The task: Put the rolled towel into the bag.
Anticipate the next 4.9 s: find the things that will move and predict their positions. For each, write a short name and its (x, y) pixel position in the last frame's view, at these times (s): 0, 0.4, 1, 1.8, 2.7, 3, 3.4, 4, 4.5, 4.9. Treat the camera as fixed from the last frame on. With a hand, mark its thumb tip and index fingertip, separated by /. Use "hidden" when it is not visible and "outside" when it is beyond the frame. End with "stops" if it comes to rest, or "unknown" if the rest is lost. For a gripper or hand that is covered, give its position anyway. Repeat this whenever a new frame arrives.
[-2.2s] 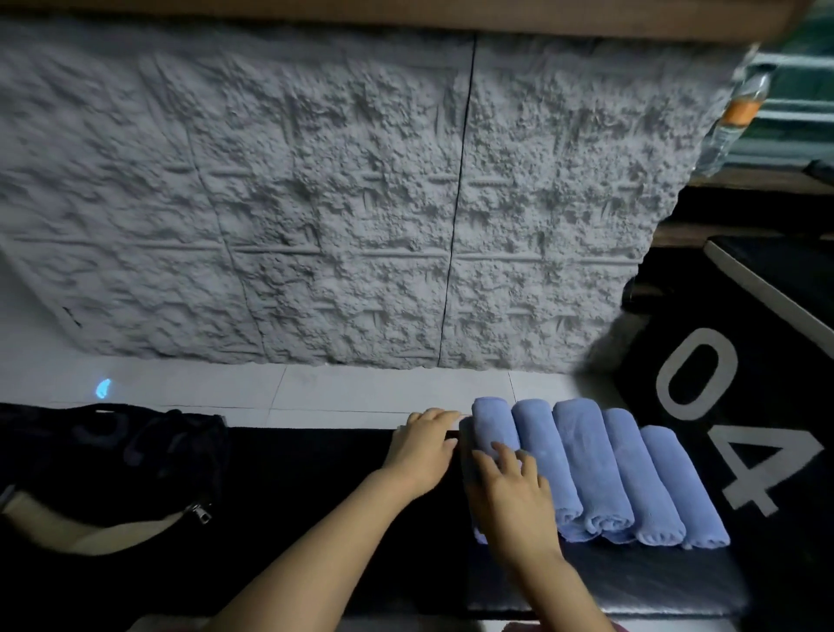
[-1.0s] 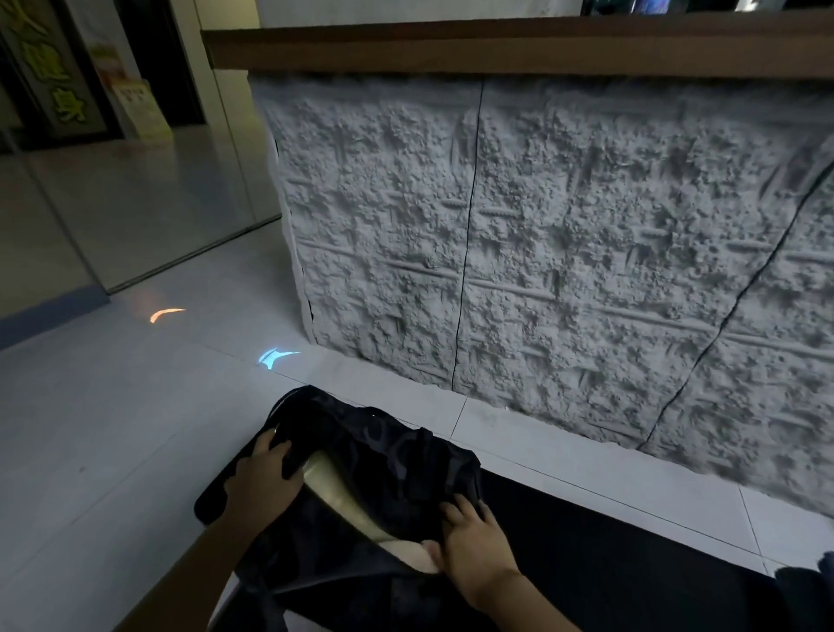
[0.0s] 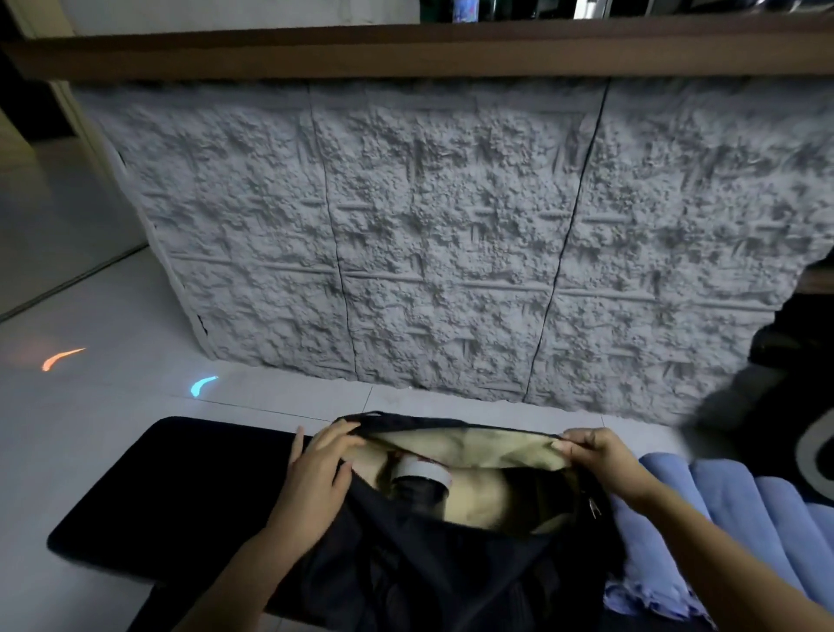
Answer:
black duffel bag with beige lining: (450, 528) (451, 529) (459, 537) (450, 535) (454, 545) (454, 540) (451, 541) (444, 543) (444, 537) (451, 537)
rolled blue towel: (678, 495) (678, 495) (678, 495) (678, 495) (624, 503) (616, 501) (604, 490) (466, 483) (396, 490) (394, 491)
left hand: (346, 462)/(366, 449) (384, 485)/(357, 478) (395, 438)/(414, 407) (376, 472)/(421, 406) (388, 465)/(422, 415) (386, 461)/(429, 417) (380, 462)/(426, 413) (382, 465)/(427, 404) (381, 460)/(421, 404) (387, 460)/(425, 404)
right hand: (555, 448)/(575, 468) (521, 397)/(533, 428) (510, 609)/(503, 561) (364, 540)/(387, 511) (615, 493)/(627, 485) (598, 504)/(639, 488) (602, 470)/(623, 441) (458, 461)/(495, 452) (391, 520)/(407, 466) (396, 528)/(381, 481)

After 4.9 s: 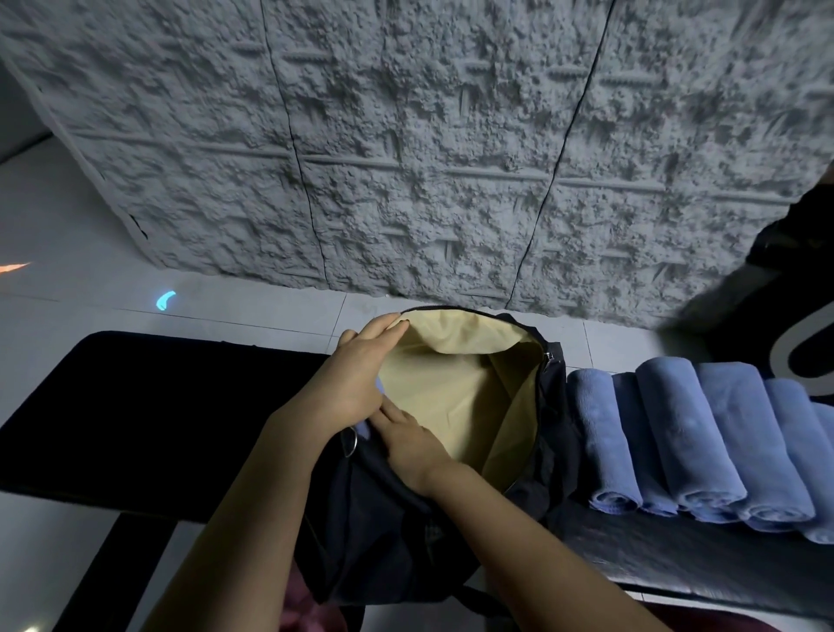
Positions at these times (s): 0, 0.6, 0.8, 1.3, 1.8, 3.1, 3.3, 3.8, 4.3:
black duffel bag with beige lining: (440, 456) (437, 464) (440, 462) (440, 472) (434, 457) (448, 467) (451, 465) (451, 482) (451, 482)
rolled blue towel: (373, 407) (391, 424) stops
rolled blue towel: (688, 433) (691, 417) (687, 417) (565, 399) (400, 394) (422, 409) stops
rolled blue towel: (756, 443) (756, 443) (756, 443) (756, 443) (756, 443) (737, 422) (729, 422) (641, 385) (505, 379)
left hand: (362, 375)/(407, 309) (357, 375)/(408, 312) (356, 375)/(408, 310) (360, 368)/(409, 306) (357, 367)/(407, 301) (409, 358)/(414, 325) (413, 357)/(415, 324) (532, 371)/(543, 358) (534, 369)/(517, 345)
right hand: (376, 444)/(358, 395) (652, 427)/(699, 393) (661, 433)/(694, 376) (545, 388)/(545, 337) (405, 416)/(413, 357) (734, 424)/(762, 402) (720, 434)/(767, 421) (633, 392)/(675, 360) (502, 393)/(523, 343)

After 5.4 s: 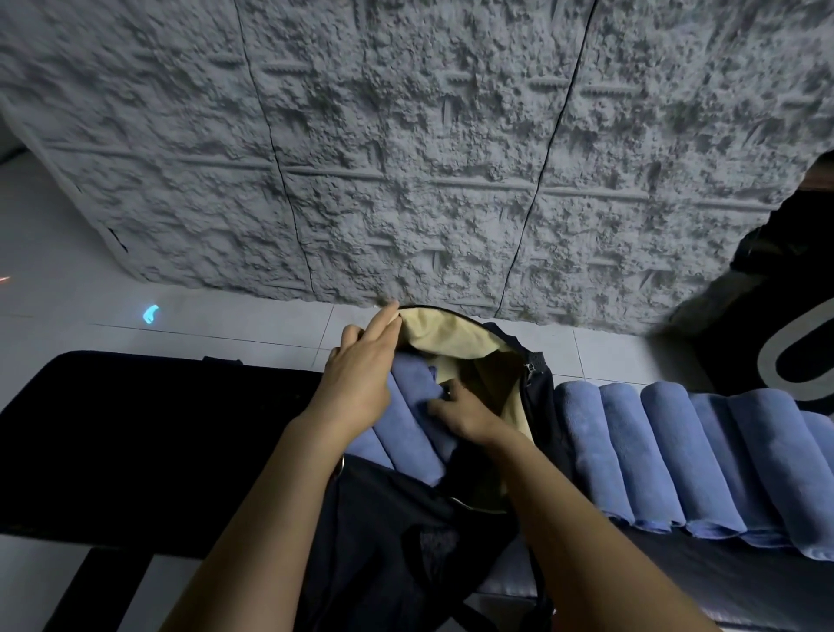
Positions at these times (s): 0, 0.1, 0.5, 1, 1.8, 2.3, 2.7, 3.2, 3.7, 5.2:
rolled blue towel: (427, 401) (430, 409) (417, 398) (431, 419) stops
rolled blue towel: (790, 469) (790, 469) (790, 469) (790, 469) (784, 445) (659, 432) (616, 441) (467, 332) (449, 390) (466, 395)
left hand: (352, 369)/(400, 312) (354, 367)/(400, 313) (360, 369)/(404, 317) (394, 384)/(419, 345) (634, 499)/(634, 479) (711, 497)/(653, 413) (613, 488)/(597, 429) (421, 324)/(444, 304) (402, 315)/(459, 292) (327, 395)/(345, 349)
right hand: (424, 406)/(437, 397) (430, 411)/(430, 409) (377, 435)/(405, 378) (448, 431)/(449, 383) (767, 461)/(794, 437) (627, 426)/(629, 425) (610, 410)/(560, 415) (465, 363)/(488, 343) (448, 394)/(457, 383) (554, 450)/(569, 441)

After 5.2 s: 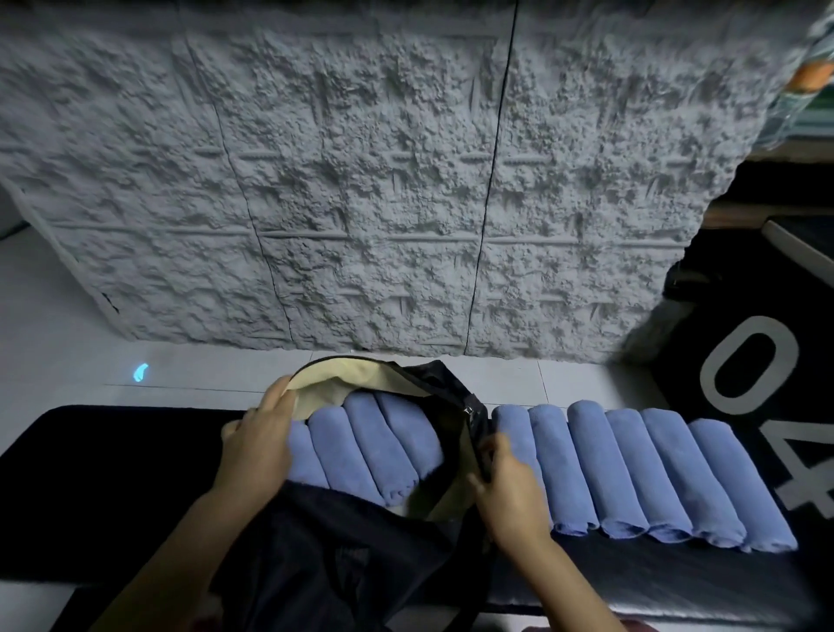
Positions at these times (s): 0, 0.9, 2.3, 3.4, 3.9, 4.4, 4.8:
black duffel bag with beige lining: (354, 508) (358, 492) stops
rolled blue towel: (743, 485) (727, 472) (464, 461) (332, 551) (273, 514) (418, 459) (346, 427)
rolled blue towel: (693, 476) (693, 476) (685, 427) (352, 443) (297, 418) (301, 433) (301, 433)
left hand: (279, 424)/(296, 385) (725, 511)/(717, 474) (518, 468)/(506, 474) (352, 549)/(359, 471) (285, 520)/(329, 492) (369, 467)/(343, 491) (281, 389)/(326, 346)
right hand: (472, 461)/(484, 453) (734, 494)/(757, 462) (675, 441)/(703, 430) (346, 447)/(361, 434) (335, 453)/(328, 454) (402, 413)/(405, 432) (328, 405)/(348, 392)

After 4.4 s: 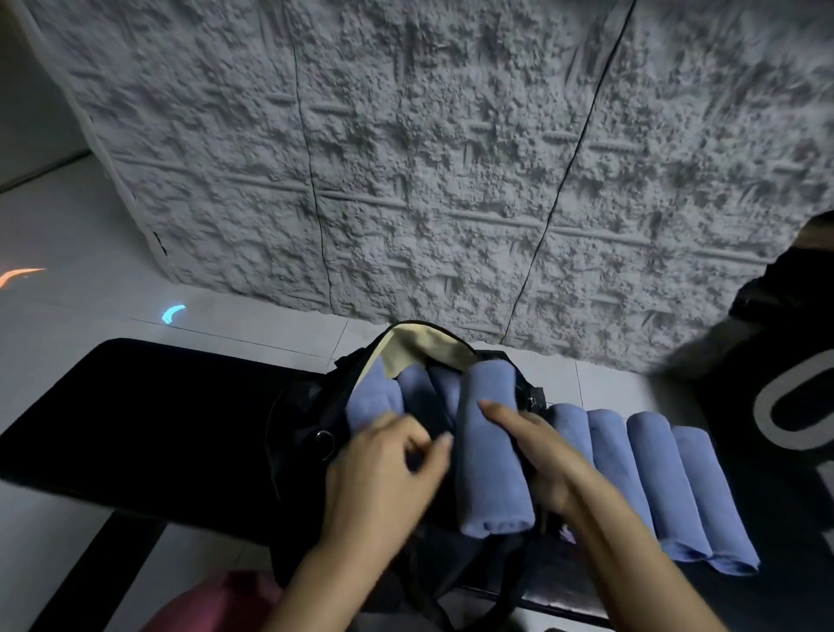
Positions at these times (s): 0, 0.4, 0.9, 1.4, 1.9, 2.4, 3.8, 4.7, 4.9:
black duffel bag with beige lining: (410, 482) (407, 469) (408, 472) (424, 479) (431, 477) (431, 477) (425, 472) (430, 466) (420, 476)
rolled blue towel: (493, 450) (405, 395) (400, 389) (468, 400) stops
rolled blue towel: (572, 440) (572, 440) (572, 440) (572, 440) (577, 461) (551, 457) (420, 409) (435, 413) (452, 409)
left hand: (452, 452)/(419, 471) (347, 355)/(394, 317) (341, 353)/(398, 322) (427, 468)/(404, 480) (433, 469)/(431, 450) (437, 449)/(426, 455) (423, 371)/(433, 372) (436, 367)/(457, 344) (458, 437)/(461, 428)
right hand: (476, 399)/(471, 418) (387, 378)/(404, 367) (351, 409)/(375, 367) (455, 501)/(478, 497) (591, 445)/(584, 437) (552, 463)/(566, 451) (402, 396)/(418, 352) (420, 435)/(416, 398) (559, 439)/(553, 438)

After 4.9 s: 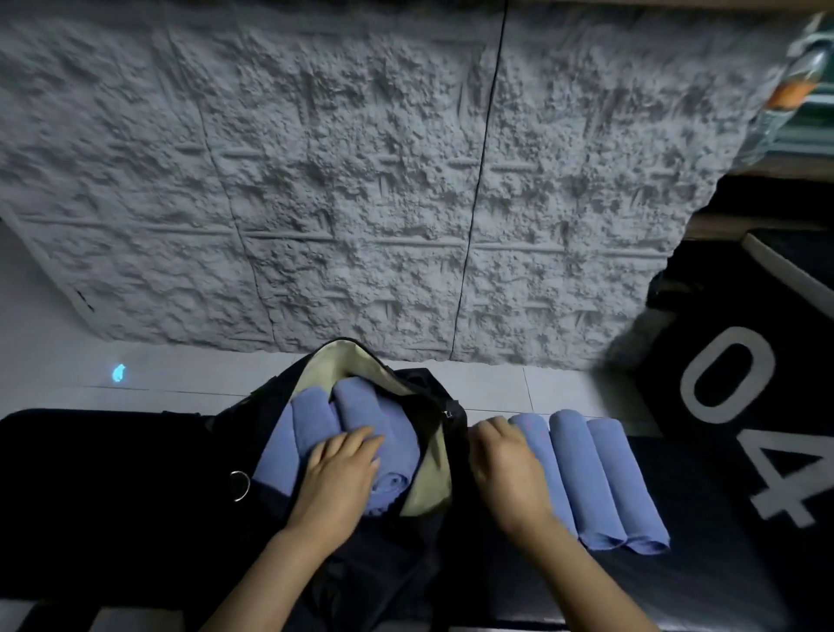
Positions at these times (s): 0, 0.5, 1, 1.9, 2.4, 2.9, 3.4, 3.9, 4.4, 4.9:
black duffel bag with beige lining: (341, 508) (341, 508) (341, 508) (345, 504) (355, 506) (356, 503) (381, 499) (378, 504) (380, 499) (388, 501)
rolled blue towel: (371, 437) (371, 437) (360, 435) (351, 426) (410, 442) stops
rolled blue towel: (545, 469) (518, 463) (456, 467) (398, 414) (451, 444) stops
left hand: (375, 465)/(383, 454) (369, 472)/(379, 454) (384, 465)/(380, 416) (416, 465)/(416, 421) (320, 451)/(318, 440) (264, 487)/(284, 399) (294, 463)/(322, 384) (297, 460)/(321, 386) (305, 401)/(325, 350) (446, 477)/(446, 442)
right hand: (476, 451)/(472, 450) (502, 479)/(518, 447) (445, 461)/(422, 420) (447, 455)/(457, 476) (457, 427)/(475, 454) (483, 439)/(489, 458) (455, 432)/(477, 413) (433, 449)/(468, 421) (483, 415)/(493, 378) (568, 496)/(582, 469)

